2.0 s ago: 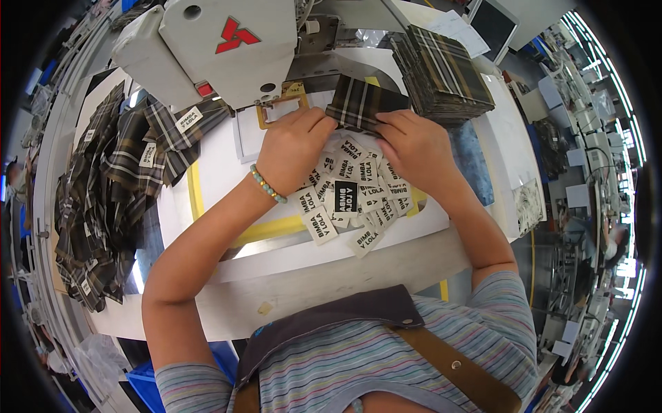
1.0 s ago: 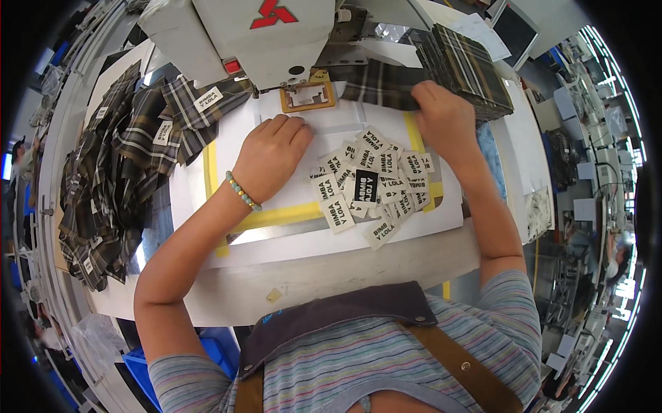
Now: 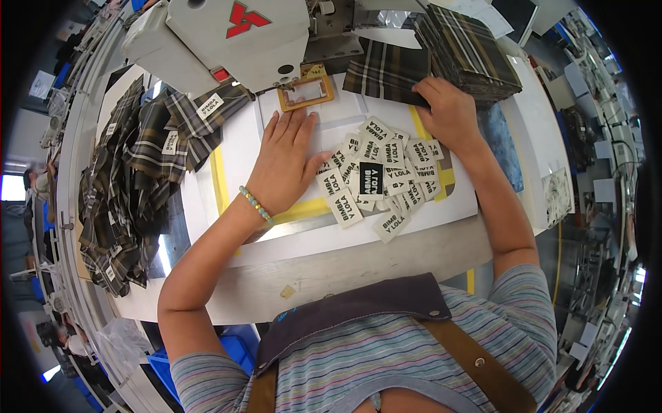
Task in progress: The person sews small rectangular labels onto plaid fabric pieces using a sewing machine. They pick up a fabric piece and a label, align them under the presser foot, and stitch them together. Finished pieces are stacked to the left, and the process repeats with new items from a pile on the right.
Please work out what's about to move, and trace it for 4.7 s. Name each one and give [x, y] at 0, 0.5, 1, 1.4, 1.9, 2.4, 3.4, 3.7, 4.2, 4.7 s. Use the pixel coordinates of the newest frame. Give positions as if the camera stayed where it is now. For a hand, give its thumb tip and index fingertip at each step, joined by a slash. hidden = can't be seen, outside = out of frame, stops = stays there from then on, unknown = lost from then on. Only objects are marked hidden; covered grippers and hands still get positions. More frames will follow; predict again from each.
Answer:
dark plaid fabric piece: [386, 72] [387, 72] [396, 83] [388, 98] [388, 86] [388, 86] [388, 86] [392, 123] [397, 115] [399, 115]
white backing paper square: hidden hidden hidden hidden [318, 119] [349, 144] [354, 161] stops
left hand: [325, 155]/[315, 115] [344, 152]/[316, 109] [342, 160]/[313, 116] [331, 164]/[311, 119] [329, 176]/[313, 121] [318, 179]/[313, 141] [308, 173]/[313, 147] [237, 120]/[234, 117] [141, 65]/[123, 55] [133, 37]/[164, 23]
right hand: [418, 107]/[416, 90] [420, 108]/[416, 91] [438, 114]/[435, 101] [404, 146]/[390, 108] [343, 150]/[335, 105] [389, 168]/[378, 148] [366, 107]/[369, 101] [375, 105]/[375, 100] [432, 91]/[431, 88] [450, 84]/[447, 81]

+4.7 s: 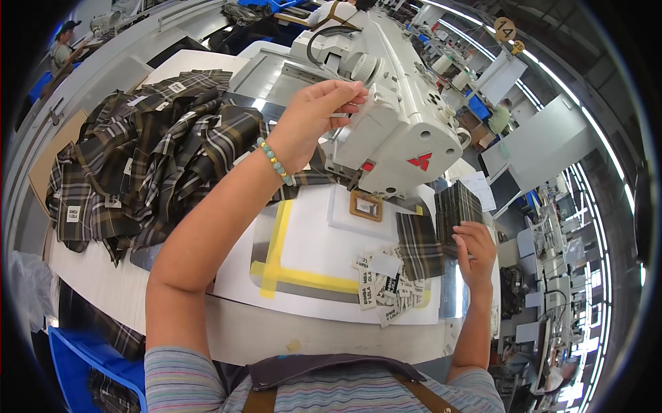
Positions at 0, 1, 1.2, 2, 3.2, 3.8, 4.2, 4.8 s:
small strip of clear tape: hidden hidden hidden hidden [370, 91] [368, 83] [351, 50] [378, 217]
left hand: [355, 82]/[365, 93] [372, 83]/[364, 99] [368, 82]/[362, 95] [351, 97]/[372, 77] [358, 83]/[362, 82] [357, 75]/[362, 73] [342, 52]/[342, 52] [370, 216]/[369, 209]
right hand: [458, 238]/[457, 236] [425, 244]/[428, 242] [424, 245]/[426, 243] [423, 253]/[426, 249] unknown

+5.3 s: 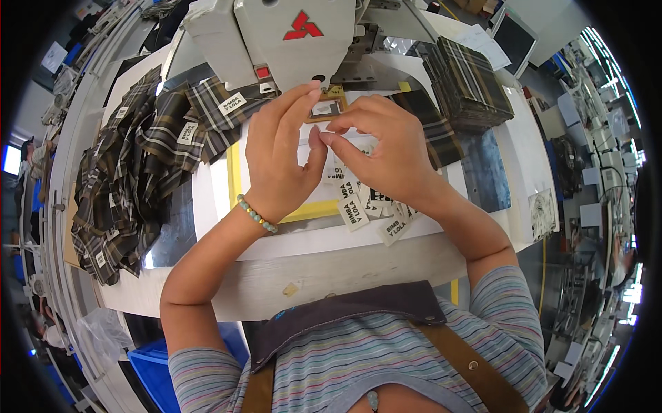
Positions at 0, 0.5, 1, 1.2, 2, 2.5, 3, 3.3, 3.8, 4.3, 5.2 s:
small strip of clear tape: [323, 132] [332, 129] [327, 129] [326, 130] [323, 133] [325, 138] [325, 110] stops
left hand: [309, 128]/[316, 91] [308, 135]/[312, 102] [318, 137]/[317, 129] [315, 138]/[315, 133] [311, 141]/[314, 141] [313, 143]/[314, 142] [313, 146]/[314, 119] [320, 142]/[312, 113] [323, 143]/[318, 113] stops
right hand: [330, 140]/[336, 131] [339, 133]/[341, 131] [336, 128]/[335, 131] [336, 134]/[333, 135] [331, 130]/[331, 131] [332, 133]/[333, 134] [332, 107]/[333, 109] [330, 109]/[334, 108] [332, 110]/[335, 108] [329, 113]/[334, 110] [341, 126]/[329, 113]

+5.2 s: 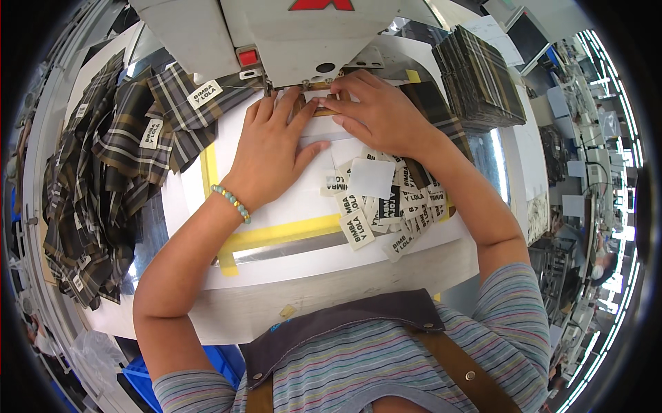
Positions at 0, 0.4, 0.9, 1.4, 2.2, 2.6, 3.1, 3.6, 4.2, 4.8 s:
white backing paper square: [371, 179] [371, 179] [371, 179] [371, 179] [366, 174] [348, 126] [327, 146] [322, 123] [323, 99] [324, 97]
left hand: [321, 143]/[312, 101] [316, 141]/[305, 105] [307, 135]/[299, 120] [274, 110]/[260, 116] [265, 127]/[255, 131] [294, 137]/[291, 111] [303, 154]/[299, 142] [286, 137]/[294, 123] [305, 147]/[291, 99] [290, 162]/[277, 113]
right hand: [339, 120]/[325, 103] [344, 113]/[331, 97] [346, 114]/[330, 100] [371, 113]/[374, 109] [372, 194]/[379, 165] [345, 138]/[345, 140] [345, 144]/[338, 131] [352, 128]/[353, 129] [342, 149]/[342, 112] [337, 154]/[340, 109]

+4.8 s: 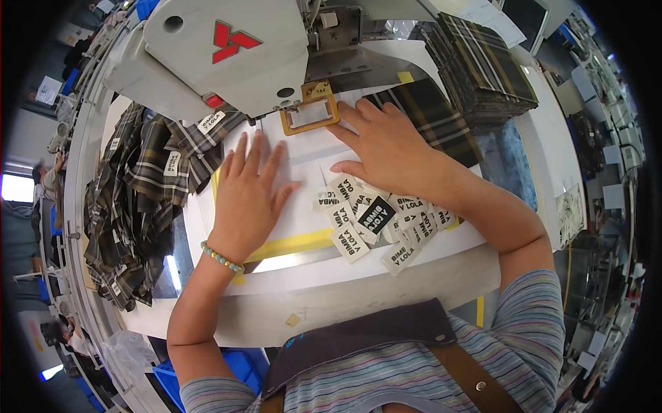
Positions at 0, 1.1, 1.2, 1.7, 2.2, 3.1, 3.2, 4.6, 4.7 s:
dark plaid fabric piece: [430, 122] [415, 137] [415, 134] [420, 135] [421, 130] [375, 122] [380, 125] [311, 126] [311, 126]
left hand: [292, 181]/[275, 137] [327, 228]/[328, 179] [331, 230]/[331, 183] [338, 222]/[344, 195] [420, 180]/[426, 155] [321, 168]/[332, 158] [326, 168]/[336, 158] [264, 184]/[275, 156] [263, 184]/[275, 160]
right hand: [336, 169]/[335, 125] [432, 112]/[428, 81] [428, 104]/[418, 77] [450, 109]/[432, 91] [464, 149]/[459, 138] [422, 137]/[418, 136] [433, 140]/[427, 138] [374, 146]/[360, 119] [374, 148]/[361, 123]

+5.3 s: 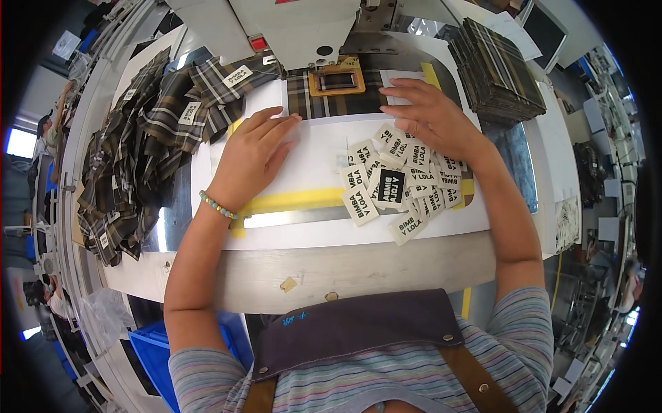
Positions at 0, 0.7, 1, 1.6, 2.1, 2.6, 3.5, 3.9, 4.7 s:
black-backed Bimba y Lola label: [391, 186] [391, 186] [391, 186] [387, 136] [348, 124] [354, 134] [357, 148] [352, 126] [350, 135]
left hand: [288, 145]/[299, 120] [284, 143]/[298, 119] [284, 142]/[297, 121] [331, 123]/[347, 117] [342, 126]/[346, 125] [352, 136]/[356, 129] [344, 138]/[344, 128] [335, 126]/[335, 120] [326, 143]/[330, 134]
right hand: [399, 125]/[386, 109] [397, 124]/[389, 107] [403, 141]/[391, 120] [391, 132]/[382, 127] [372, 106]/[362, 100] [362, 131]/[359, 126] [359, 139]/[356, 135] [361, 127]/[358, 120] [370, 137]/[365, 132]

